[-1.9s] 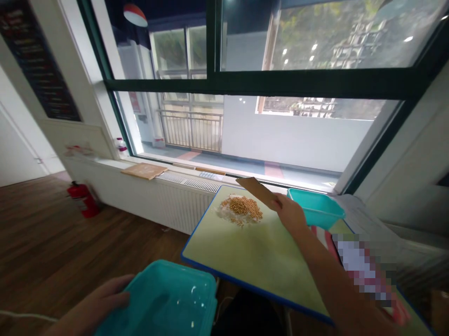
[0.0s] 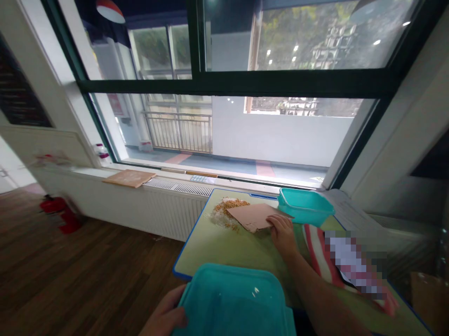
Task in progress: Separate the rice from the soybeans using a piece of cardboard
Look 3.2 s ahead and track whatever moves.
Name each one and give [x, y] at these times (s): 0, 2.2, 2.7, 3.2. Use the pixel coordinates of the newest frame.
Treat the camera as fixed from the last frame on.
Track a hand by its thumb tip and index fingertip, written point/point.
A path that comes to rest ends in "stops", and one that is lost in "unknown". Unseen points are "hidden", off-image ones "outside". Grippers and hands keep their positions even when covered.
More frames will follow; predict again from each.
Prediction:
teal plastic container: [235, 305] outside outside outside
brown cardboard piece: [253, 217] [244, 220] [245, 222] [249, 229]
left hand: [182, 316]/[194, 291] [216, 324]/[218, 321] [222, 330]/[221, 330] outside
right hand: [273, 223]/[268, 219] [268, 214]/[256, 210] [264, 216]/[255, 212] [266, 222]/[259, 219]

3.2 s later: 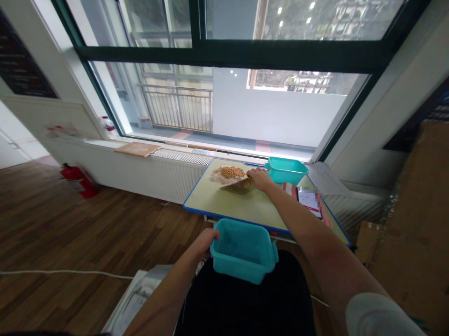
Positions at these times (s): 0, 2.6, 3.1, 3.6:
brown cardboard piece: [239, 184] [251, 205] stops
left hand: [220, 239]/[217, 239] [224, 238]/[226, 235] unknown
right hand: [252, 179]/[247, 177] [267, 196]/[261, 197] stops

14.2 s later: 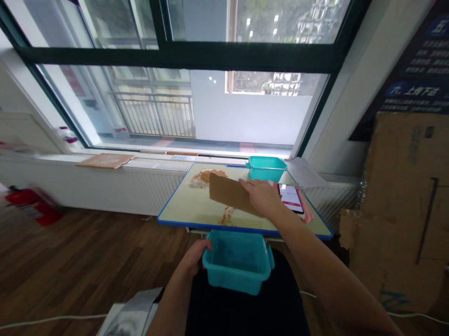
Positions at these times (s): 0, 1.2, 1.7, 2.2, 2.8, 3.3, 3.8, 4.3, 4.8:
brown cardboard piece: [233, 193] [227, 202] [229, 204] [232, 206] [235, 208] [224, 201] [225, 210] [227, 218] [227, 215]
right hand: [251, 191]/[240, 180] [249, 204]/[233, 193] [246, 207]/[236, 194] [244, 210]/[238, 198] [252, 210]/[246, 197] [239, 203]/[229, 193] [242, 214]/[230, 204] [245, 224]/[233, 213] [248, 223]/[235, 209]

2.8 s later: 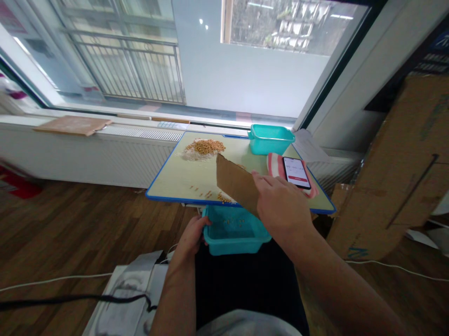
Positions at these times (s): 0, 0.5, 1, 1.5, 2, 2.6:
teal plastic container: [235, 231] [235, 230] [234, 230] [233, 231] [232, 232] [225, 230]
brown cardboard piece: [241, 184] [226, 176] [228, 186] [231, 196] [231, 192] [185, 174]
left hand: [212, 221]/[213, 224] [211, 221]/[210, 221] [209, 223]/[210, 223] [209, 223]/[209, 226] [208, 223]/[209, 225] [202, 225]/[203, 225]
right hand: [263, 187]/[254, 171] [245, 179]/[233, 166] [248, 192]/[233, 179] [253, 203]/[237, 190] [256, 201]/[240, 185] [204, 179]/[191, 169]

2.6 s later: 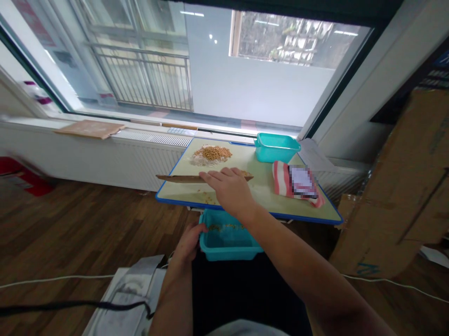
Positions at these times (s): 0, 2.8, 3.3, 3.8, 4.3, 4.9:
teal plastic container: [230, 235] [233, 236] [239, 237] [241, 238] stops
brown cardboard piece: [196, 178] [225, 205] [228, 196] [264, 173] [265, 162] [272, 173]
left hand: [208, 229]/[209, 229] [206, 227]/[212, 220] [212, 227]/[213, 229] [216, 227]/[216, 230] [217, 227]/[219, 228] [217, 227]/[221, 225]
right hand: [214, 184]/[201, 174] [255, 195]/[241, 196] [262, 188]/[247, 187] [286, 180]/[275, 165] [284, 158]/[278, 150] [278, 167]/[272, 156]

